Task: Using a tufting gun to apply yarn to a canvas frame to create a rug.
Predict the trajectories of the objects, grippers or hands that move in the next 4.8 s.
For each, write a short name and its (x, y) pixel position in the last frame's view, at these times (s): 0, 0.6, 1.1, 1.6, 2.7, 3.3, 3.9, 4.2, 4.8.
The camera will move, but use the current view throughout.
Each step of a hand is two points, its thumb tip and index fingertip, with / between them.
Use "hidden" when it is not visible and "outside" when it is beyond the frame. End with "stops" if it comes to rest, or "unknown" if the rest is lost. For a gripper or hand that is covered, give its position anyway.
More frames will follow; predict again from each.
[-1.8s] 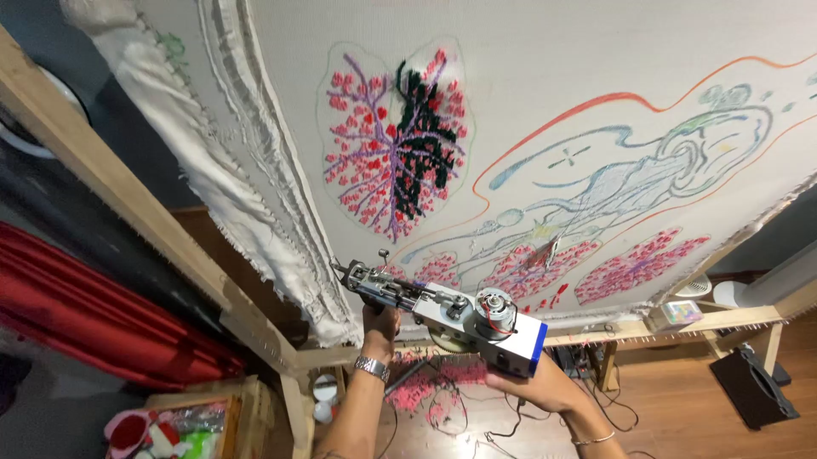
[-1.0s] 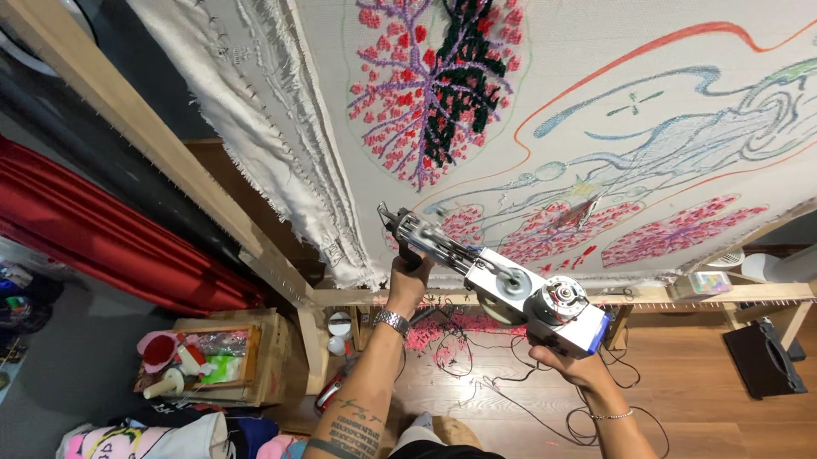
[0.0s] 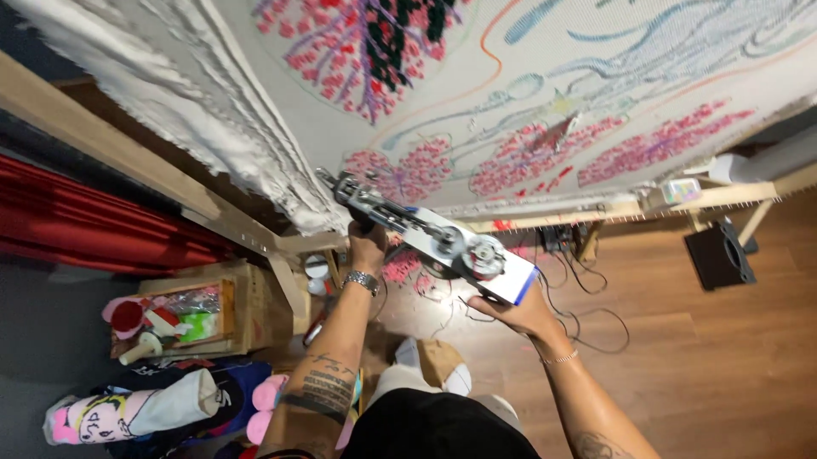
silver and blue tufting gun: (437, 240) (375, 290) (355, 331) (369, 308) (371, 294) (269, 278) (376, 291) (415, 305) (434, 328)
dark green yarn strand: hidden (431, 260) (431, 260) (418, 242) (419, 226) (466, 259) (540, 272) (527, 250) (480, 238)
left hand: (381, 215)/(383, 227) (362, 234)/(361, 251) (354, 255)/(355, 265) (375, 252)/(372, 267) (414, 240)/(420, 247) (352, 174)/(354, 176) (437, 178)/(445, 184) (485, 201)/(487, 213) (455, 231)/(451, 241)
right hand: (467, 302)/(477, 259) (445, 356)/(425, 289) (459, 286)/(458, 283) (425, 241)/(425, 237) (419, 219)/(420, 219) (559, 333)/(567, 336) (611, 276)/(615, 280) (563, 261)/(570, 246) (489, 235)/(483, 240)

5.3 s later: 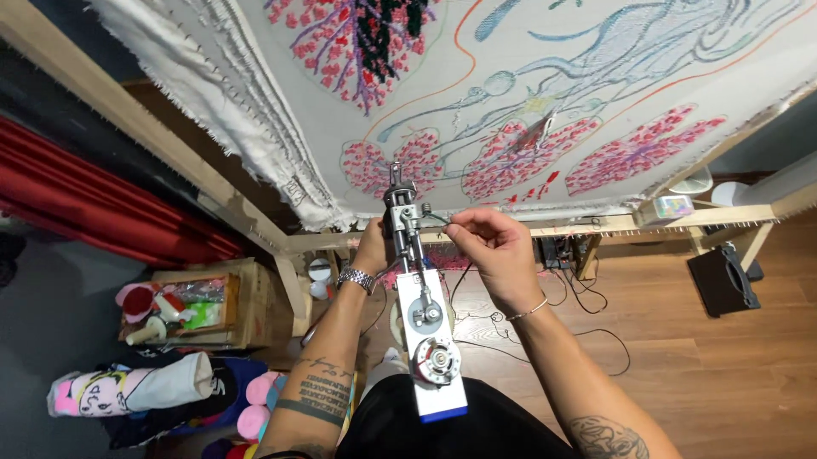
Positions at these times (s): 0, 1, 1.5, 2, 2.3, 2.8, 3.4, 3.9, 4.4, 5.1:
silver and blue tufting gun: (421, 303) (426, 304) (429, 311) (440, 321) (435, 323) (437, 329) (438, 229) (453, 201) (453, 223) (461, 235)
dark green yarn strand: (442, 222) (429, 226) (437, 217) (457, 197) (452, 200) (452, 233) (399, 156) (388, 145) (403, 157) (408, 167)
left hand: (402, 225)/(403, 222) (413, 238)/(408, 236) (413, 234)/(413, 234) (424, 234)/(420, 232) (409, 209)/(427, 212) (437, 236)/(450, 221) (359, 187)/(370, 190) (378, 193)/(377, 217) (381, 199)/(383, 217) (386, 208)/(388, 215)
right hand: (453, 232)/(454, 224) (432, 232)/(437, 231) (440, 224)/(442, 205) (461, 158)/(450, 149) (457, 160)/(451, 149) (448, 198)/(438, 192) (532, 264)/(483, 269) (491, 250)/(489, 243) (474, 290)/(480, 278) (498, 296)/(484, 277)

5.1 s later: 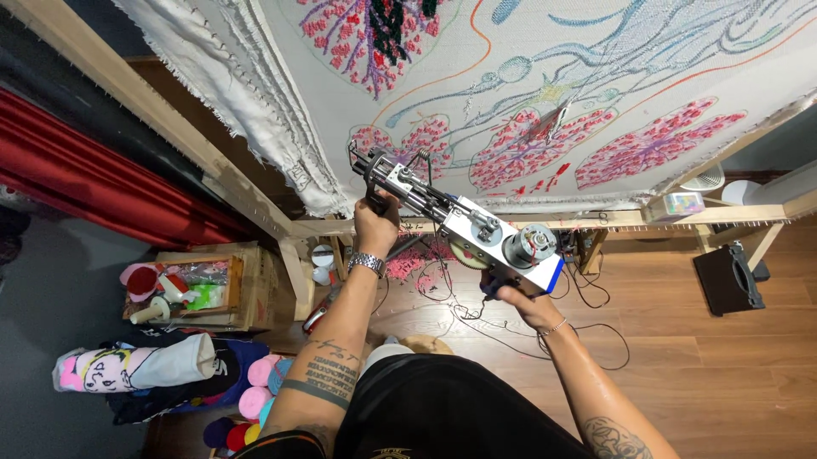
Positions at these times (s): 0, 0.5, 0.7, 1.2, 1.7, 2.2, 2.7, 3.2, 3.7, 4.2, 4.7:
silver and blue tufting gun: (470, 226) (463, 247) (455, 250) (379, 298) (404, 324) (419, 318) (420, 319) (422, 321) (415, 316) (412, 315) (408, 319)
dark green yarn strand: (419, 156) (428, 187) (420, 192) (424, 207) (427, 221) (431, 234) (432, 237) (433, 243) (411, 187) (409, 211) (407, 213)
wire yarn threader with tassel: (553, 121) (553, 121) (553, 121) (553, 121) (586, 95) (541, 109) (489, 125) (425, 144) (356, 209) (367, 192) (366, 186)
left hand: (394, 197)/(395, 204) (381, 195)/(390, 200) (395, 194)/(398, 197) (393, 197)/(394, 210) (396, 226)/(408, 229) (408, 217)/(420, 225) (413, 220)/(422, 226) (409, 219)/(417, 224) (394, 211)/(406, 220) (385, 209)/(406, 211) (375, 212)/(403, 214)
right hand: (506, 288)/(492, 269) (477, 308)/(473, 283) (474, 317)/(469, 286) (575, 131)/(580, 128) (614, 57)/(622, 59) (418, 181)/(414, 177) (414, 181)/(406, 171) (412, 192)/(399, 188) (430, 170)/(419, 162) (429, 205)/(419, 195) (422, 216)/(421, 206)

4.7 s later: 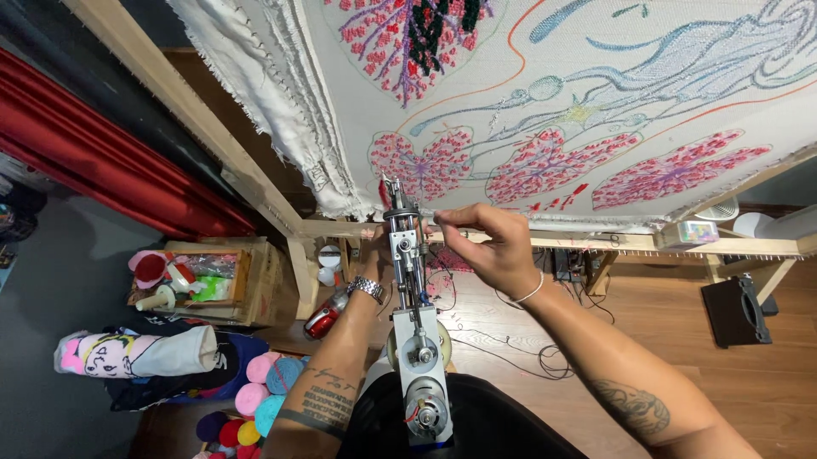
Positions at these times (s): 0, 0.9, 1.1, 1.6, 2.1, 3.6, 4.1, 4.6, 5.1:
silver and blue tufting gun: (416, 329) (420, 329) (422, 328) (427, 329) (427, 329) (430, 327) (413, 330) (402, 329) (387, 318)
dark green yarn strand: (431, 227) (427, 221) (426, 220) (432, 231) (431, 218) (449, 237) (498, 204) (427, 288) (416, 286)
wire yarn threader with tassel: (386, 194) (386, 201) (392, 196) hidden hidden hidden (523, 254) (553, 143) (550, 135)
left hand: (391, 220)/(417, 224) (408, 213)/(421, 216) (410, 218)/(419, 221) (415, 223)/(432, 221) (418, 217)/(432, 216) (447, 229)/(446, 225) (408, 221)/(420, 229) (398, 232)/(399, 231) (360, 226)/(358, 238)
right hand: (446, 231)/(446, 221) (433, 207)/(438, 199) (430, 207)/(435, 197) (414, 199)/(418, 187) (429, 190)/(414, 186) (464, 236)/(456, 235) (585, 165)/(578, 166) (628, 81)/(638, 79) (599, 96)/(616, 88)

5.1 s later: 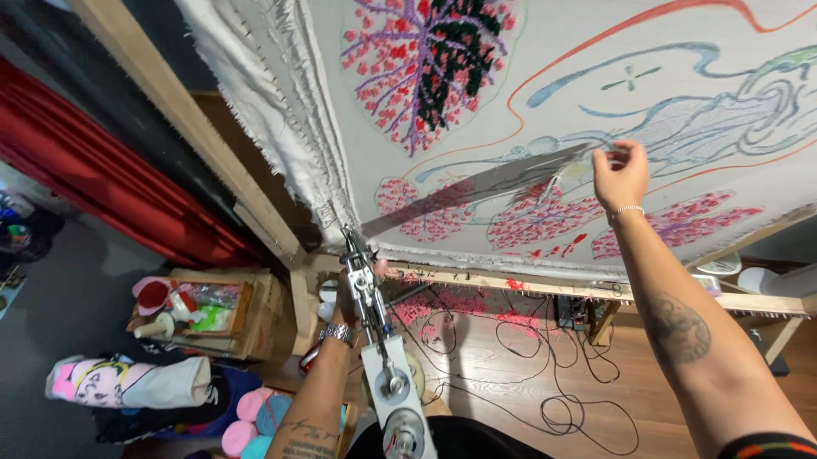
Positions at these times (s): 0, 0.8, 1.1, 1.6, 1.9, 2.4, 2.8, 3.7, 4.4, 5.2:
silver and blue tufting gun: (384, 357) (463, 295) (458, 277) (452, 263) (442, 258) (450, 256) (473, 239) (542, 210) (588, 203) (630, 142)
dark green yarn strand: (415, 325) (467, 229) (504, 229) (529, 235) (527, 238) (396, 196) (397, 182) (470, 242) (514, 105) (490, 187)
left hand: (363, 263)/(361, 275) (392, 245)/(382, 252) (386, 244)/(380, 247) (378, 238)/(371, 243) (370, 236)/(365, 244) (379, 238)/(372, 244) (409, 234)/(408, 248) (481, 199)/(475, 207) (511, 177)/(521, 185) (553, 119)/(561, 128)
right hand: (593, 151)/(609, 145) (507, 237)/(503, 239) (596, 252)/(594, 256) (684, 264)/(679, 270) (702, 269)/(701, 274) (629, 262)/(621, 254) (533, 337)/(518, 286) (586, 268)/(584, 268) (594, 274)/(596, 271) (605, 228)/(599, 210)

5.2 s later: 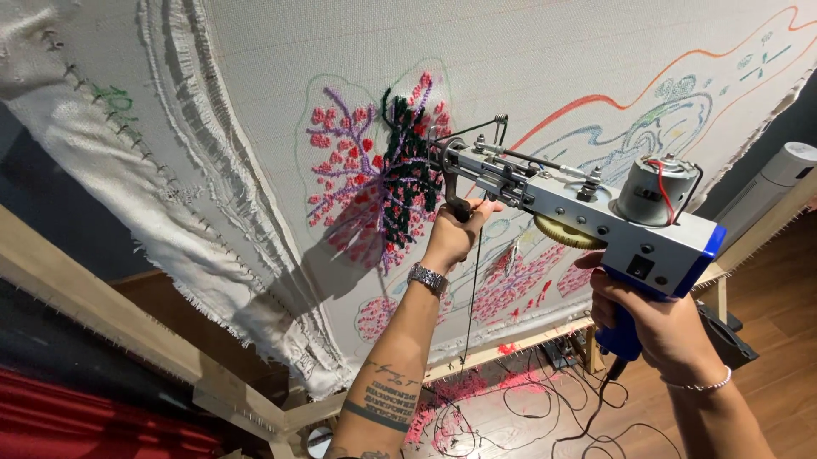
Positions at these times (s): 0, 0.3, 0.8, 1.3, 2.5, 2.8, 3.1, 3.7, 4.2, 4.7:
silver and blue tufting gun: (568, 207) (571, 198) (565, 179) (544, 169) (513, 189) (515, 189) (517, 189) (514, 190) (520, 181) (519, 180)
dark green yarn strand: (475, 280) (473, 272) (461, 258) (461, 250) (453, 261) (459, 260) (461, 260) (466, 259) (458, 82) (465, 258)
left hand: (491, 205)/(500, 208) (490, 199)/(497, 203) (485, 181)/(490, 187) (477, 170)/(485, 178) (463, 178)/(455, 185) (471, 182)/(459, 187) (471, 186)/(462, 182) (463, 185)/(456, 181) (466, 173)/(451, 176) (475, 179)/(469, 175)
right hand: (600, 284)/(582, 268) (604, 279)/(595, 269) (590, 256)/(576, 242) (566, 244)/(555, 229) (523, 267)/(515, 252) (525, 264)/(520, 263) (524, 264)/(523, 264) (526, 264)/(526, 269) (529, 267)/(523, 261) (535, 264)/(526, 253)

